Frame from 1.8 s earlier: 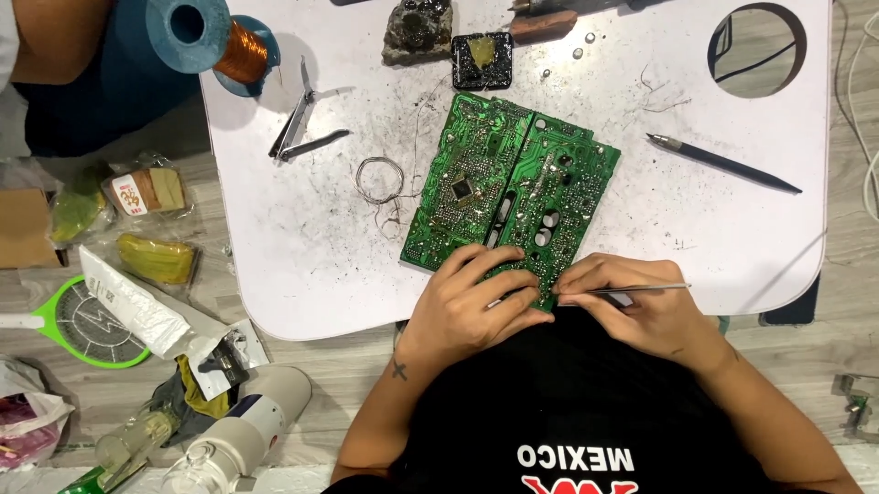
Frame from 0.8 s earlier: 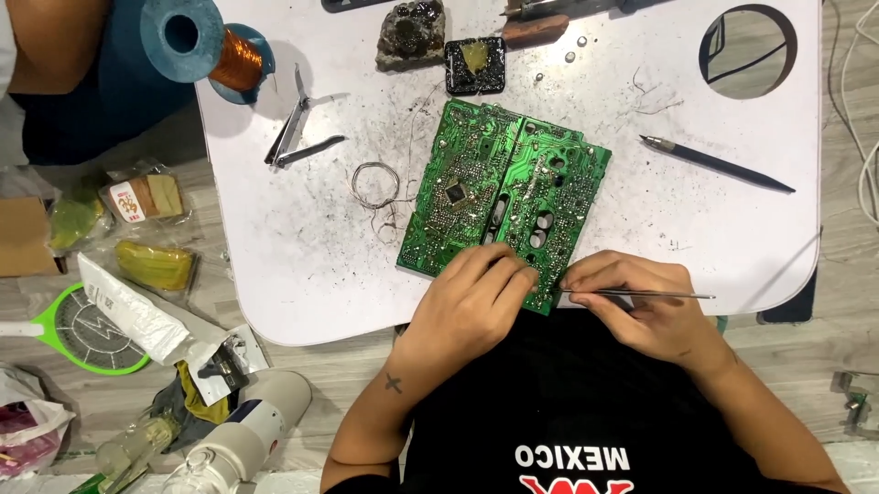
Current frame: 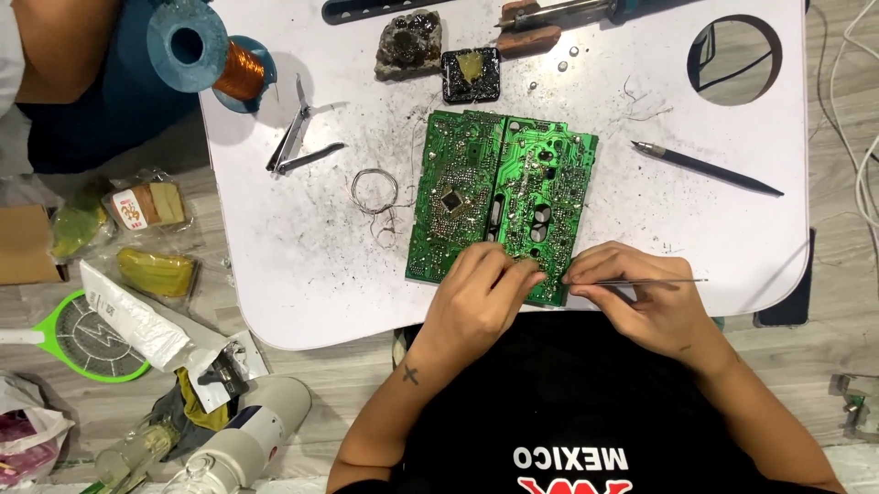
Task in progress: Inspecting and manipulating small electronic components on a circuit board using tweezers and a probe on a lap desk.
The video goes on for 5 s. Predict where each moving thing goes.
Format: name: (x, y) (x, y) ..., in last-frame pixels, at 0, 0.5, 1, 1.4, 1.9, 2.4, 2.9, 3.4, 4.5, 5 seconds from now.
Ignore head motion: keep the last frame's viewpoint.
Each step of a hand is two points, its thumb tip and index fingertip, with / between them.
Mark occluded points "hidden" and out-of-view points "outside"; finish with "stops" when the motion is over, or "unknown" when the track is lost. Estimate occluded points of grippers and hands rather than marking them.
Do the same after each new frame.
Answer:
green circuit board: (500, 207) (497, 207) (497, 205) (494, 206) (488, 203) (486, 201) (484, 202) (485, 206) (488, 226) (488, 226)
metal tweezers: (637, 281) (630, 280) (631, 274) (635, 288) (622, 319) (628, 313) (628, 309) (623, 295) (654, 281) (667, 265)
black square flux tray: (471, 75) (471, 75) (471, 75) (471, 75) (459, 83) (454, 84) (448, 87) (452, 97) stops
left hand: (538, 267)/(534, 263) (537, 274)/(535, 269) (537, 270)/(535, 265) (537, 270)/(536, 266) (539, 267)/(538, 263) (536, 274)/(534, 264) (538, 278)/(536, 267) (541, 284)/(539, 273) (419, 122)/(415, 124) (417, 116)/(419, 108)
right hand: (575, 286)/(582, 289) (572, 287)/(576, 288) (574, 283)/(577, 287) (573, 290)/(578, 289) (563, 284)/(565, 285) (571, 296)/(572, 290) (572, 294)/(573, 287) (576, 289)/(571, 279) (594, 289)/(597, 282) (612, 278)/(598, 276)

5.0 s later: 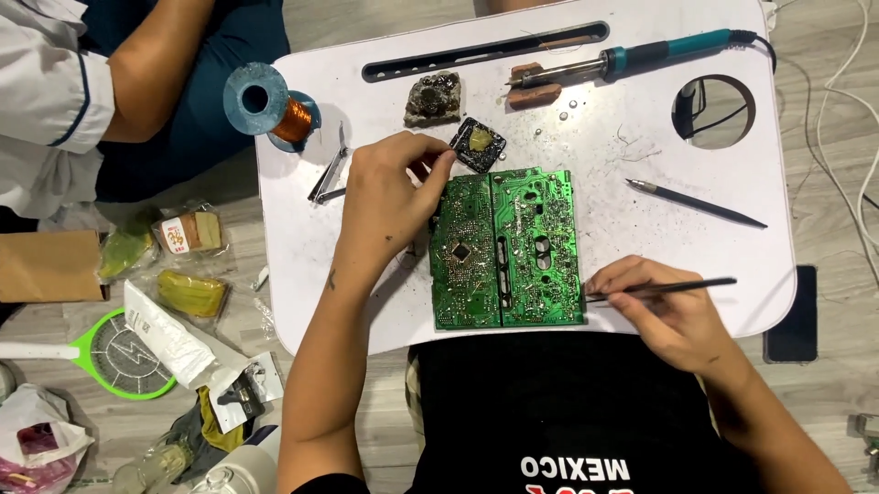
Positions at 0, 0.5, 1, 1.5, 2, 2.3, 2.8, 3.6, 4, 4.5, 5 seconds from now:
metal tweezers: (661, 288) (642, 150) (527, 158) (524, 157) (540, 163) (543, 167) (546, 168) (556, 155) (552, 152) (550, 153) (597, 108)
left hand: (448, 159)/(449, 152) (448, 168)/(454, 160) (450, 164)/(463, 158) (451, 157)/(463, 154) (463, 173)/(476, 167) (467, 176)/(481, 174) (467, 175)/(480, 173) (473, 212)/(486, 210) (478, 216)/(487, 218) (454, 192)/(459, 194) (402, 180)/(389, 129)
right hand: (614, 299)/(601, 297) (575, 189)/(574, 174) (544, 163)/(541, 153) (532, 159)/(519, 146) (531, 160)/(518, 154) (533, 161)/(522, 164) (537, 163)/(528, 167) (546, 153)/(537, 150) (537, 151)/(524, 141) (543, 149)/(529, 145) (603, 123)/(587, 96)

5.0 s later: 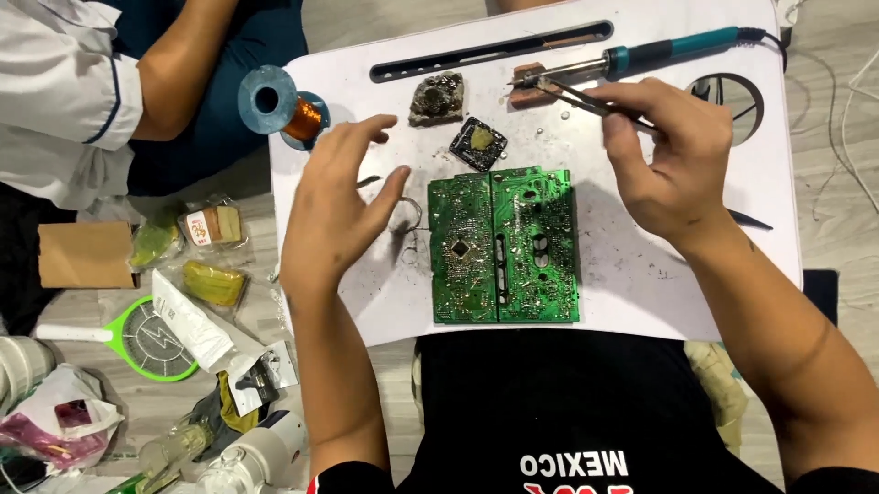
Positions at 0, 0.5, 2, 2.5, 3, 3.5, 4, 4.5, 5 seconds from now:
metal tweezers: (599, 106) (490, 174) (421, 248) (380, 244) (396, 185) (418, 173) (420, 172) (438, 160) (438, 160)
thin wire strand: hidden hidden hidden hidden hidden (616, 322) (698, 327) (630, 327) (555, 254)
left hand: (409, 174)/(397, 126) (502, 221)/(512, 190) (427, 252)/(431, 244) (386, 236)/(399, 230) (401, 194)/(399, 175) (419, 176)/(428, 164) (426, 174)/(428, 156) (577, 370)/(621, 267) (478, 236)/(499, 246)
right hand: (605, 120)/(590, 93) (513, 205)/(528, 175) (675, 90)/(676, 51) (507, 319)/(500, 303) (569, 344)/(547, 293) (664, 354)/(635, 338) (864, 333)/(839, 344) (655, 357)/(632, 355) (626, 270)/(607, 258)

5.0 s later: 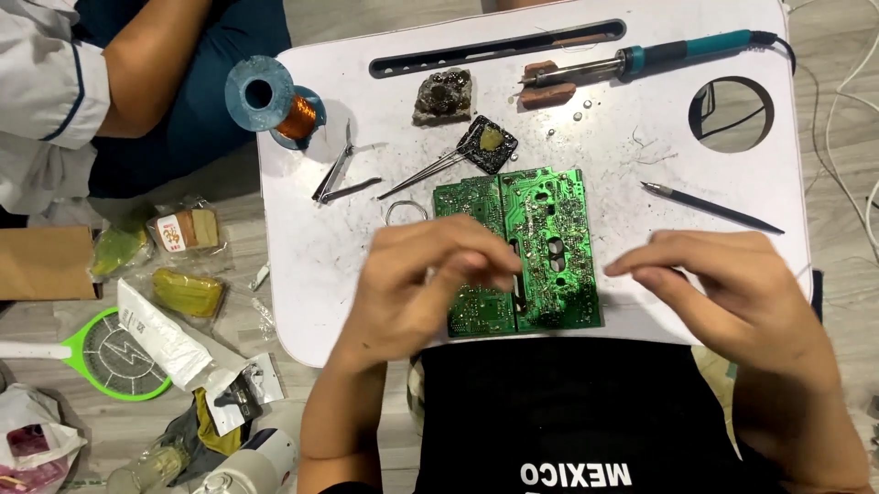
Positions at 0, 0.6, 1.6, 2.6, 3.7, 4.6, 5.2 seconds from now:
thin wire strand: (563, 272) hidden (568, 272) (575, 267) (581, 254) (418, 236) (354, 247)
left hand: (485, 256)/(508, 266) (474, 204)/(494, 191) (546, 269)/(548, 265) (546, 266)/(546, 260) (542, 254)/(547, 244) (375, 247)/(381, 239) (274, 236)/(263, 229)
right hand: (633, 285)/(614, 273) (515, 353)/(500, 191) (594, 293)/(582, 278) (603, 279)/(599, 272) (599, 278)/(601, 270) (605, 292)/(598, 269) (580, 304)/(578, 260)

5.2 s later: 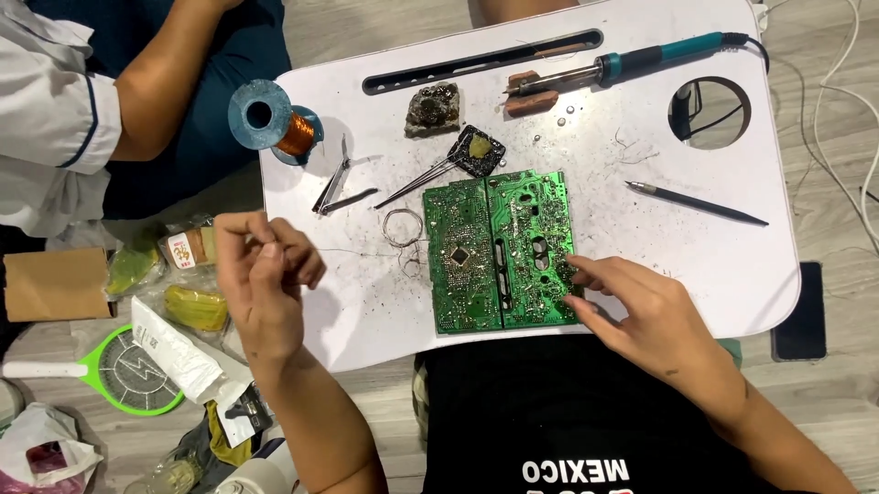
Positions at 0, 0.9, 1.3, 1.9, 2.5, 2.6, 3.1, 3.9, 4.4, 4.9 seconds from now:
green circuit board: (501, 252) (501, 252) (501, 252) (501, 252) (512, 266) (527, 271) (579, 260) stops
thin wire strand: (350, 252) hidden hidden hidden hidden hidden hidden (515, 227) (542, 222) (538, 219)
left hand: (274, 244)/(264, 238) (331, 278)/(312, 265) (318, 265)/(301, 259) (418, 80)/(386, 87) (430, 86)/(401, 92) (421, 104)/(390, 111) (410, 173)/(388, 172) (513, 223)/(505, 222) (528, 229)/(528, 228) (517, 222)/(515, 219)
right hand: (571, 301)/(568, 259) (563, 326)/(555, 289) (564, 328)/(549, 291) (569, 332)/(550, 292) (616, 308)/(583, 287) (637, 299)/(606, 280) (690, 263)/(669, 242) (531, 242)/(525, 212) (572, 229)/(566, 217) (575, 223)/(576, 216)

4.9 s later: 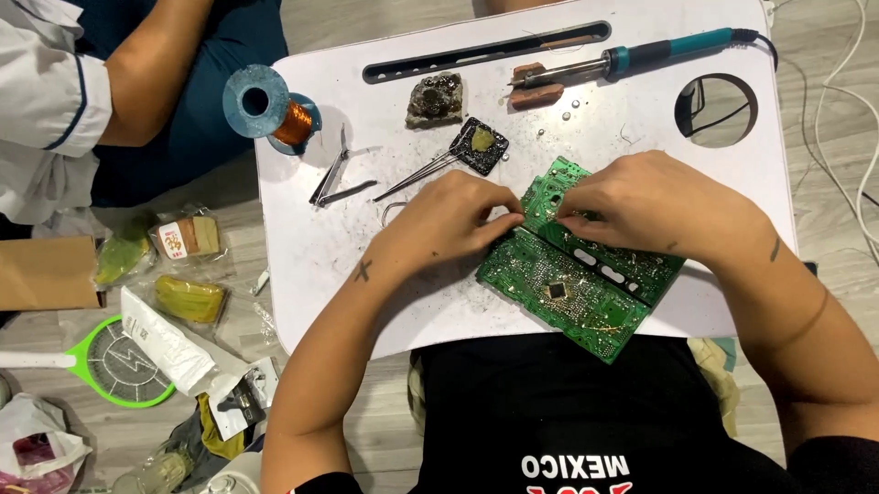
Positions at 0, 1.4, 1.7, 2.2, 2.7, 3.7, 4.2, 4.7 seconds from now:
thin wire strand: (540, 218) (539, 209) (542, 190) (546, 201) (544, 197) hidden hidden hidden
left hand: (518, 221)/(516, 218) (519, 228)/(512, 224) (526, 196)/(528, 185) (516, 209)/(522, 205) (522, 202)/(521, 198) (513, 220)/(509, 215) (506, 236)/(504, 225) (497, 228)/(495, 217)
right hand: (577, 222)/(578, 216) (577, 216)/(584, 212) (565, 202)/(549, 178) (589, 191)/(570, 184) (576, 198)/(567, 188) (569, 214)/(569, 208) (552, 218)/(566, 215) (540, 221)/(545, 217)

